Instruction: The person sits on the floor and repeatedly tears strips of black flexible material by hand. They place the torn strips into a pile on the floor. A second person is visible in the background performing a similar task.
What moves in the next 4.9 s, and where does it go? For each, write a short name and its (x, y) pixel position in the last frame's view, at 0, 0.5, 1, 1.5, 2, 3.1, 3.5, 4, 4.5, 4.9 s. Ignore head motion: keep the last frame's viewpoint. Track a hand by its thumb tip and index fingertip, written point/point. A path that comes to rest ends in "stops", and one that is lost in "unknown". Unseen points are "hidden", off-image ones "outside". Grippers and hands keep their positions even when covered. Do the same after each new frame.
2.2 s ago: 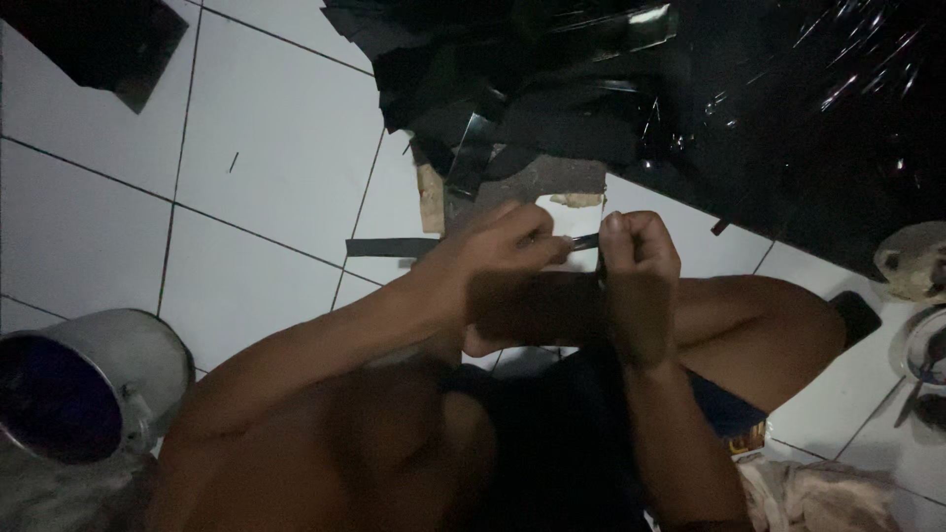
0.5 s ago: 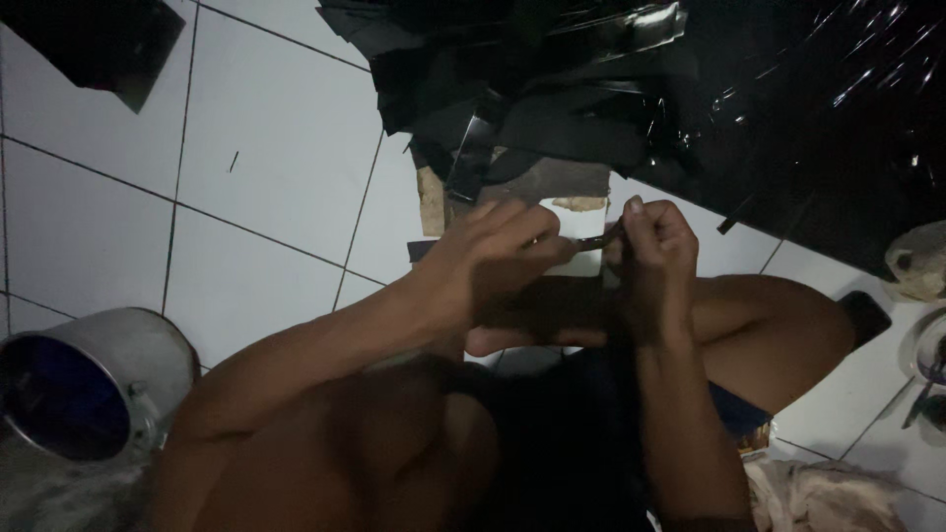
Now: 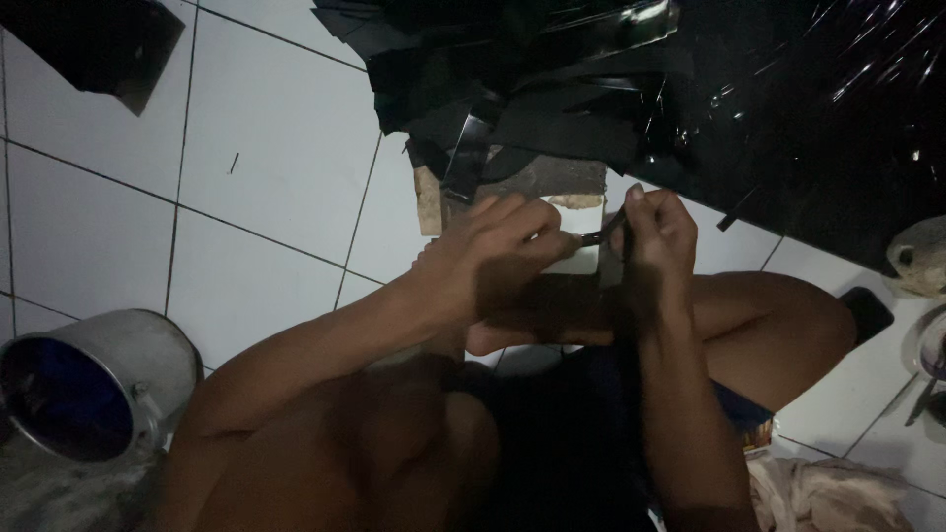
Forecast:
black flexible strip: (594, 238) (597, 233) (603, 231) (609, 231) (611, 228) (606, 229) (607, 232) (603, 223) (602, 218) (617, 206)
left hand: (550, 283)/(569, 251) (553, 274)/(568, 242) (552, 264)/(571, 239) (554, 265)/(569, 242) (554, 269)/(567, 242) (549, 271)/(565, 246) (572, 261)/(586, 246) (563, 261)/(589, 232) (568, 274)/(590, 233) (562, 262)/(602, 227)
right hand: (635, 190)/(629, 213) (639, 184)/(634, 204) (646, 174)/(642, 196) (679, 174)/(660, 192) (646, 226)/(636, 227) (630, 203)/(618, 218) (627, 191)/(615, 213) (625, 182)/(619, 210) (630, 181)/(617, 201) (652, 179)/(637, 193)

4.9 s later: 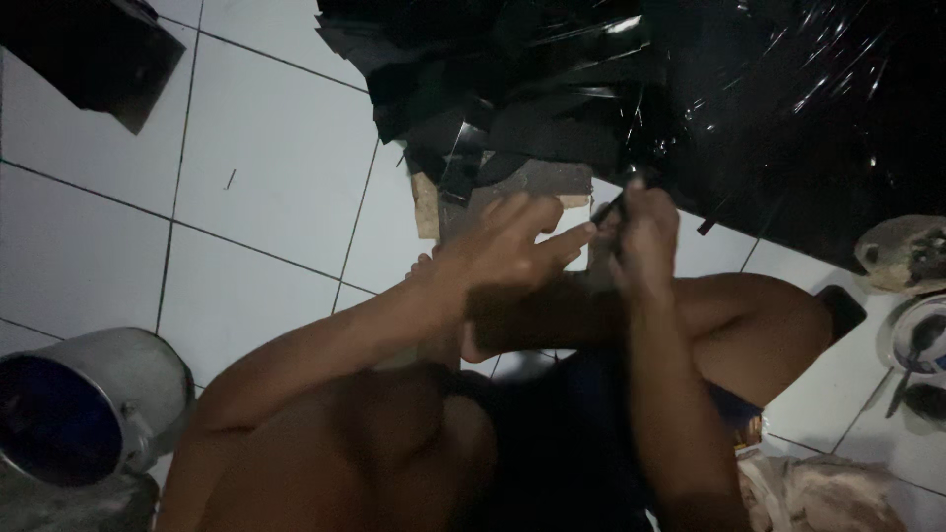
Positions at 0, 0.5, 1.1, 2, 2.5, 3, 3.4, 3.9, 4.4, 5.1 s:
black flexible strip: hidden hidden hidden hidden hidden hidden hidden (572, 204) (577, 239) (507, 219)
left hand: (555, 266)/(592, 230) (547, 271)/(557, 244) (569, 277)/(600, 226) (555, 264)/(585, 233) (539, 294)/(554, 276) (389, 331)/(395, 313) (296, 405)/(293, 394) (289, 482)/(298, 446) (548, 206)/(566, 173) (580, 219)/(582, 190)
right hand: (638, 186)/(625, 200) (653, 195)/(649, 221) (625, 192)/(612, 214) (733, 97)/(738, 94) (749, 29)/(761, 2) outside (611, 139)/(577, 115) (619, 185)/(620, 149) (610, 208)/(596, 179) (604, 211)/(601, 187)

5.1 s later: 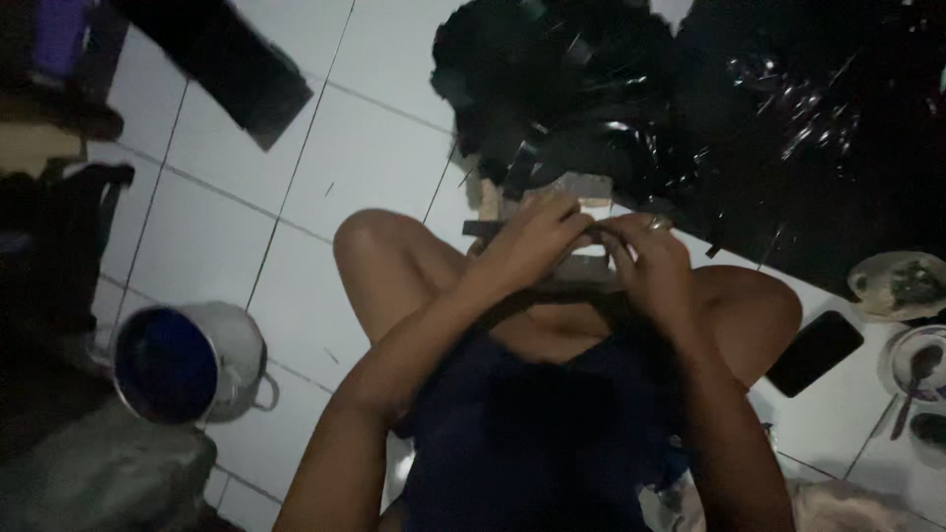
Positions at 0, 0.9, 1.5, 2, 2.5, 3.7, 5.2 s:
black flexible strip: (535, 231) (520, 269) (520, 269) (520, 269) (520, 269) (575, 269) (608, 261)
left hand: (588, 246)/(589, 225) (394, 262)/(391, 226) (276, 227)/(269, 199) (283, 240)/(279, 218) (360, 254)/(361, 243) (572, 282)/(579, 256) (591, 290)/(605, 264)
right hand: (606, 240)/(603, 223) (745, 255)/(758, 232) (897, 331)/(923, 306) outside (924, 343)/outside (595, 271)/(594, 256) (620, 249)/(617, 260)

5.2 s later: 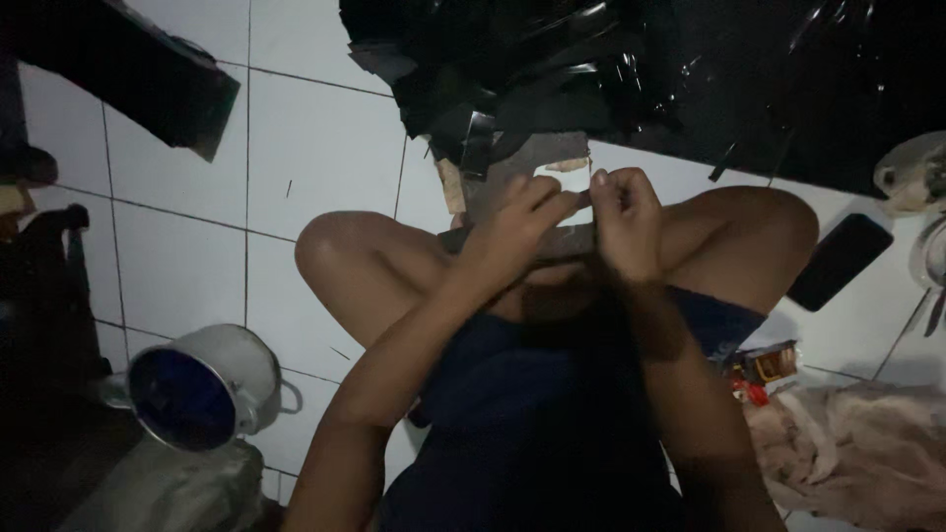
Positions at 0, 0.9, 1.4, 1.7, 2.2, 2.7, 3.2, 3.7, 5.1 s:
black flexible strip: (576, 201) (594, 207) (593, 209) (592, 207) (596, 201) (598, 200) (605, 196) (642, 201) (460, 233)
left hand: (566, 234)/(577, 203) (566, 221)/(578, 211) (566, 228)/(575, 213) (564, 228)/(576, 213) (571, 225)/(583, 210) (571, 230)/(590, 211) (576, 236)/(597, 215) (575, 236)/(587, 214) (539, 235)/(543, 211)
right hand: (598, 177)/(598, 188) (611, 173)/(607, 190) (612, 172)/(607, 187) (608, 159)/(602, 176) (616, 155)/(613, 172) (621, 158)/(613, 175) (634, 163)/(632, 180) (869, 119)/(854, 121) (566, 229)/(563, 206)

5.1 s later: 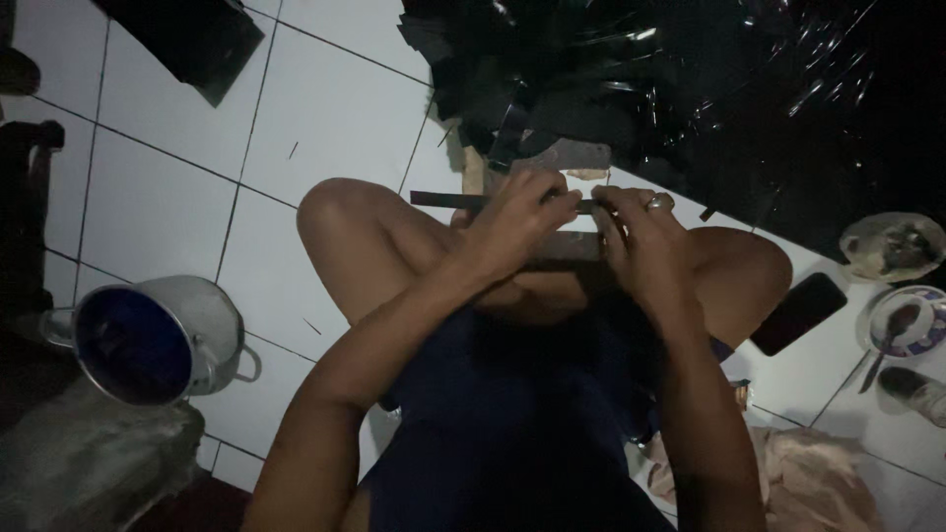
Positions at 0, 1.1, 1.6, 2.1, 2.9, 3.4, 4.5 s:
black flexible strip: (503, 202) (505, 205) (513, 212) (529, 215) (611, 212) stops
left hand: (572, 219)/(580, 196) (563, 223)/(584, 213) (583, 234)/(597, 208) (593, 228)/(611, 209) (578, 246)/(602, 213) (589, 302)/(611, 217) (581, 233)/(613, 212)
right hand: (601, 216)/(601, 193) (630, 217)/(622, 191) (620, 193)/(617, 202) (628, 190)/(620, 204) (640, 184)/(627, 202) (636, 174)/(627, 192) (635, 166)/(629, 181)

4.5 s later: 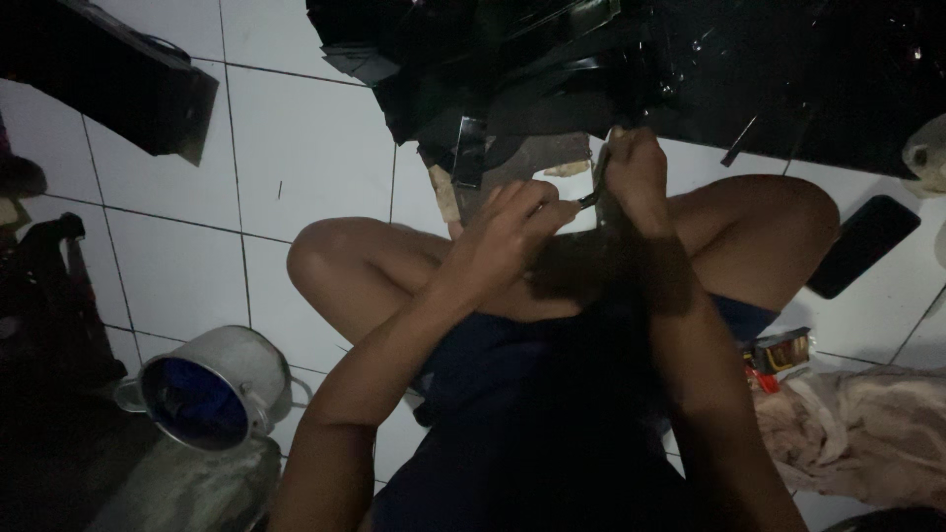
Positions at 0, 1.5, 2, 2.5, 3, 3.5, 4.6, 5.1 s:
black flexible strip: (593, 194) (611, 166) (637, 172) hidden hidden hidden hidden hidden
left hand: (549, 232)/(574, 207) (565, 228)/(595, 197) (566, 226)/(588, 200) (558, 229)/(579, 201) (545, 224)/(567, 200) (511, 19)/outside (508, 218)/(523, 197) (542, 221)/(548, 204)
right hand: (618, 130)/(618, 146) (656, 118)/(653, 134) (895, 80)/(889, 85) (945, 22)/(945, 7) (675, 81)/(682, 74) (640, 150)/(642, 147) (576, 209)/(567, 182) (578, 222)/(566, 201)

